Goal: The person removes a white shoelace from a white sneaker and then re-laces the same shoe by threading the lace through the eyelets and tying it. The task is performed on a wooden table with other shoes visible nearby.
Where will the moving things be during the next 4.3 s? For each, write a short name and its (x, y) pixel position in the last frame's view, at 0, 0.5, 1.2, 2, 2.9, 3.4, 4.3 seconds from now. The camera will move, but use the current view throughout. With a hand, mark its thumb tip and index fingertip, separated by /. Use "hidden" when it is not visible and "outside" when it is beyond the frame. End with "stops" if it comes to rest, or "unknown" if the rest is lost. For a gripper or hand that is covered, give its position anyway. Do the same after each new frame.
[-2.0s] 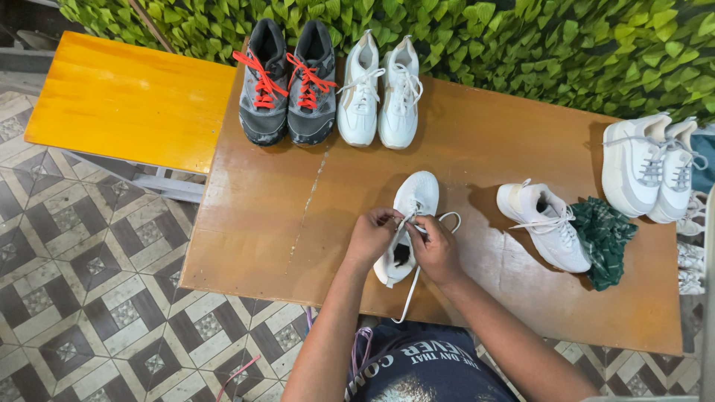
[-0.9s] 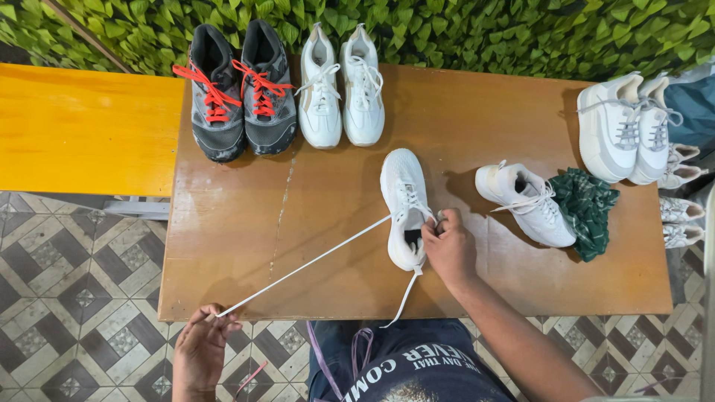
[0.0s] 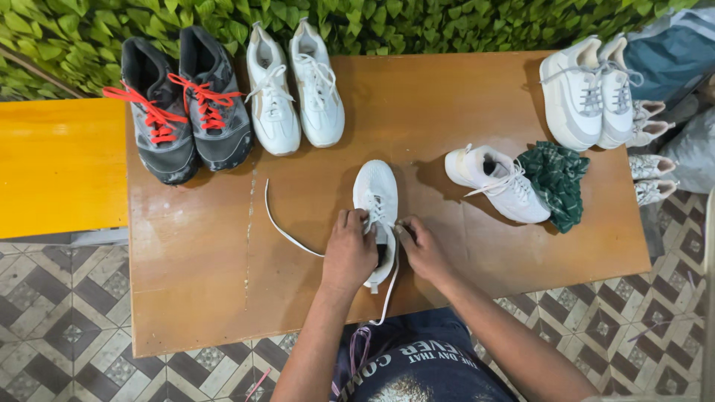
white knit sneaker: (377, 220) (380, 234) (375, 228) (369, 237) (370, 239) (378, 241) (381, 238)
white shoelace: (378, 221) (390, 238) (394, 240) (375, 247) (360, 232) (359, 236) (369, 242)
left hand: (373, 231)/(364, 215) (370, 240)/(371, 223) (344, 224)/(351, 193) (352, 246)/(351, 231) (346, 228)/(348, 226) (356, 243)/(359, 244) (363, 250)/(364, 244)
right hand: (397, 231)/(396, 230) (419, 242)/(417, 243) (515, 247)/(517, 236) (449, 236)/(451, 226) (372, 240)/(377, 225) (369, 244)/(371, 236) (376, 251)/(379, 245)

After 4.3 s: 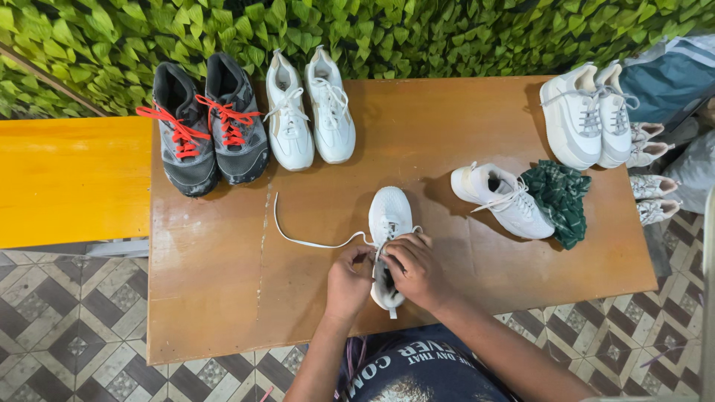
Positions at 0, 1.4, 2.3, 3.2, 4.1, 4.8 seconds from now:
white knit sneaker: (389, 243) (385, 247) (378, 246) (366, 283) stops
white shoelace: (378, 247) (361, 251) (368, 236) (379, 264) (362, 277) (361, 279)
left hand: (371, 255)/(372, 249) (301, 289)/(274, 273) (381, 299)/(375, 271) (353, 298)/(354, 288) stops
right hand: (385, 255)/(387, 249) (363, 239)/(373, 229) (391, 204)/(374, 189) (464, 200)/(453, 188) (368, 279)/(369, 267) (358, 276)/(358, 268)

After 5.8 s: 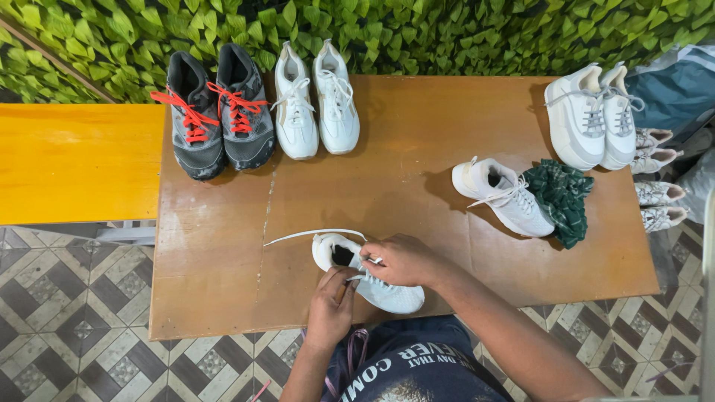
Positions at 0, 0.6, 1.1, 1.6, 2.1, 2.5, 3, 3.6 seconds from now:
white knit sneaker: (369, 276) (370, 278) (371, 274) (371, 270) (367, 267) (368, 267) (371, 274) (384, 247)
white shoelace: (368, 269) (366, 273) (368, 267) (373, 268) (341, 280) (352, 266) (376, 267) (393, 247)
left hand: (356, 284)/(359, 275) (358, 285)/(359, 277) (371, 291)/(360, 284) (322, 314)/(324, 320) (126, 345)/(140, 355) (340, 284)/(326, 263) (361, 265)/(360, 263) (380, 245)/(377, 245)
right hand: (363, 265)/(366, 259) (368, 274)/(364, 268) (367, 273)/(364, 269) (389, 288)/(407, 241) (384, 286)/(401, 250) (386, 255)/(380, 233) (399, 258)/(410, 258) (447, 245)/(453, 249)

